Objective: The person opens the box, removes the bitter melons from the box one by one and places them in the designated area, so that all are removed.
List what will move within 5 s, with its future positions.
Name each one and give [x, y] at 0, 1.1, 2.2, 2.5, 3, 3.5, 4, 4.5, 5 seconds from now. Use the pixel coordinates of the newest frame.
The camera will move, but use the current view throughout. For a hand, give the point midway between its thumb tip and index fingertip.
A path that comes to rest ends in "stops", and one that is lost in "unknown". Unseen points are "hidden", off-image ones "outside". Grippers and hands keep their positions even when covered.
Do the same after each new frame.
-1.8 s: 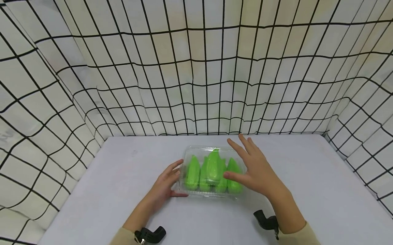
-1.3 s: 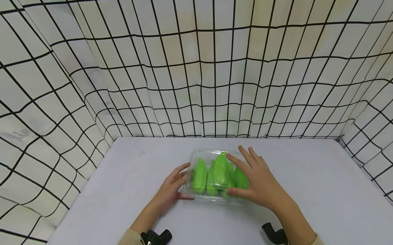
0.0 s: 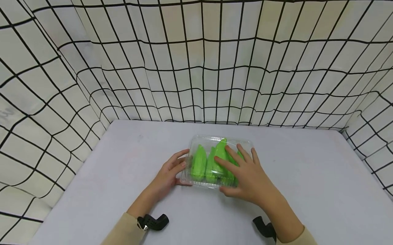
left hand: [181, 156] [181, 156] [181, 155] [182, 154] [183, 156] [187, 162] [183, 156] [185, 158] [186, 159]
right hand: [209, 172] [212, 170] [207, 170] [208, 169] [210, 168] [210, 168] [215, 164] [224, 161] [234, 153]

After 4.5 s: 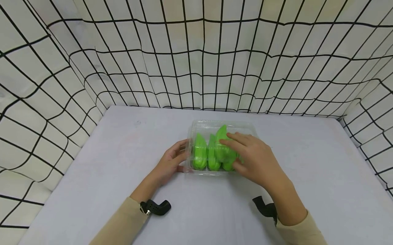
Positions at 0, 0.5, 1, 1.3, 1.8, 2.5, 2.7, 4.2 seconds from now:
clear plastic clamshell box: [222, 148] [222, 147] [223, 147] [223, 144] [224, 143] [225, 140] stops
right hand: [223, 149] [232, 142] [244, 129] [250, 124] [256, 121] [255, 123] [254, 123] [242, 131]

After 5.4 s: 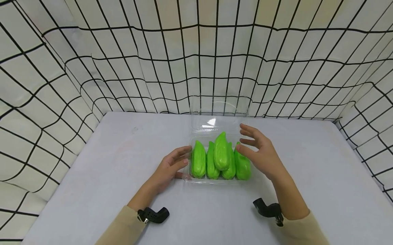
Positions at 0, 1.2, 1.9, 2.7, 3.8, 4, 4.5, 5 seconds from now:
green bitter melon: [222, 152] [221, 152] [224, 149] [252, 137] [267, 141] [268, 143] [266, 147] [265, 145]
right hand: [230, 135] [210, 146] [213, 145] [243, 131] [257, 135] [257, 138] [255, 141] [253, 140]

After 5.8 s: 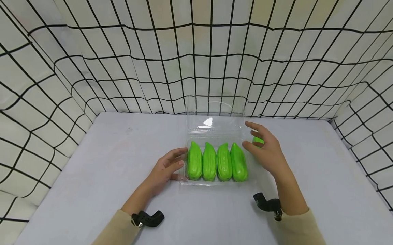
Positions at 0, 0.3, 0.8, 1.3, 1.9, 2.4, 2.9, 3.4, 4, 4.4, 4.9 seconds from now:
green bitter melon: [239, 163] [239, 163] [239, 163] [239, 163] [239, 165] [239, 166] [238, 163] [236, 165] [235, 166] [239, 150] [246, 139]
right hand: [237, 132] [228, 135] [219, 142] [215, 149] [216, 148] [222, 145] [227, 147] [223, 152] [223, 159] [234, 131] [247, 123]

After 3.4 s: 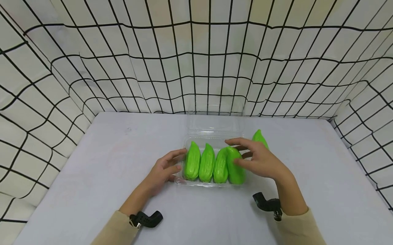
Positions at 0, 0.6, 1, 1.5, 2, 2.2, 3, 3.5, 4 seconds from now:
green bitter melon: [235, 165] [234, 166] [238, 150] [245, 139] [243, 136] [253, 133] [274, 136] [281, 135] [282, 136]
right hand: [222, 152] [222, 159] [233, 131] [246, 123] [241, 124] [250, 123] [270, 126] [276, 125] [277, 126]

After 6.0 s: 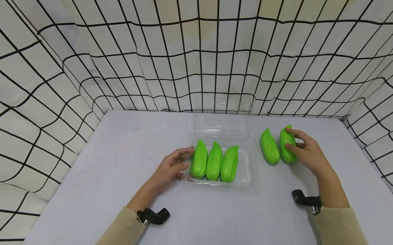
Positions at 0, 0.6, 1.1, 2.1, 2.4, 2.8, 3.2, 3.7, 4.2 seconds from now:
right hand: [277, 136] [278, 136] [279, 136] [276, 140] [276, 140] [276, 141] [277, 138] [283, 127] [269, 126]

